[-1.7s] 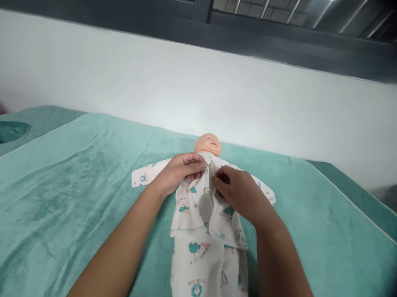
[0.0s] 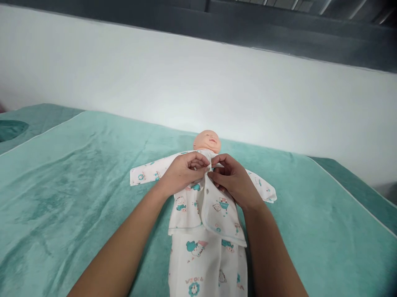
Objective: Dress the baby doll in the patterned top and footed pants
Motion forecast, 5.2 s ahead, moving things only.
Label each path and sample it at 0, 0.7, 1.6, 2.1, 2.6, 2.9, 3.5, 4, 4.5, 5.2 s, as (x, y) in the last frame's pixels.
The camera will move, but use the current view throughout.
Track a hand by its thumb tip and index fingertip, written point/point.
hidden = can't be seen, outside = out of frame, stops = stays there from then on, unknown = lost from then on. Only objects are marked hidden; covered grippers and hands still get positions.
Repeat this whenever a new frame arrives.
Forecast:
left hand: (210, 169)/(209, 168) (209, 166)/(206, 163) (208, 198)/(207, 196) (206, 187)/(207, 185) (211, 190)/(209, 185) (213, 189)/(209, 183) (214, 186)/(213, 180) (214, 187)/(214, 182) (211, 188)/(213, 181) (208, 183)/(207, 177)
right hand: (209, 174)/(212, 166) (211, 166)/(213, 167) (218, 194)/(214, 198) (217, 180)/(215, 187) (214, 188)/(218, 195) (212, 185)/(220, 194) (213, 184)/(218, 196) (208, 195)/(213, 192) (205, 196)/(212, 191) (210, 189)/(217, 189)

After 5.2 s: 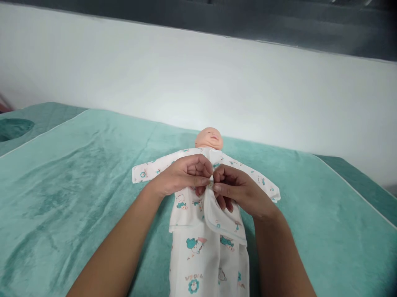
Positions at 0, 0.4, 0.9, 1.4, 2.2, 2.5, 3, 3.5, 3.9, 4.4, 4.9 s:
white patterned footed pants: (208, 265) (208, 265) (208, 265) (208, 265) (204, 271) (202, 264) (208, 265) (205, 267) (203, 267) (205, 271) (207, 281)
left hand: (210, 181)/(209, 175) (211, 182)/(209, 174) (207, 181)/(203, 182) (195, 229)/(198, 218) outside/(175, 267) outside outside outside outside outside outside
right hand: (212, 187)/(219, 187) (212, 184)/(218, 186) (212, 201)/(224, 207) (236, 232)/(232, 232) outside outside outside unknown

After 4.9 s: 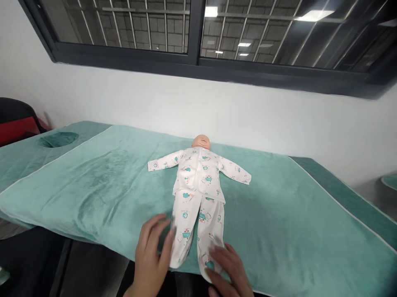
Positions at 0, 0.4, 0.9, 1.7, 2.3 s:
left hand: (168, 234)/(170, 222) (187, 192)/(191, 188) (167, 180)/(171, 177) (148, 164)/(148, 157) (177, 196)/(181, 187)
right hand: (213, 279)/(203, 269) (209, 195)/(206, 191) (229, 186)/(228, 182) (256, 174)/(259, 169) (222, 210)/(220, 203)

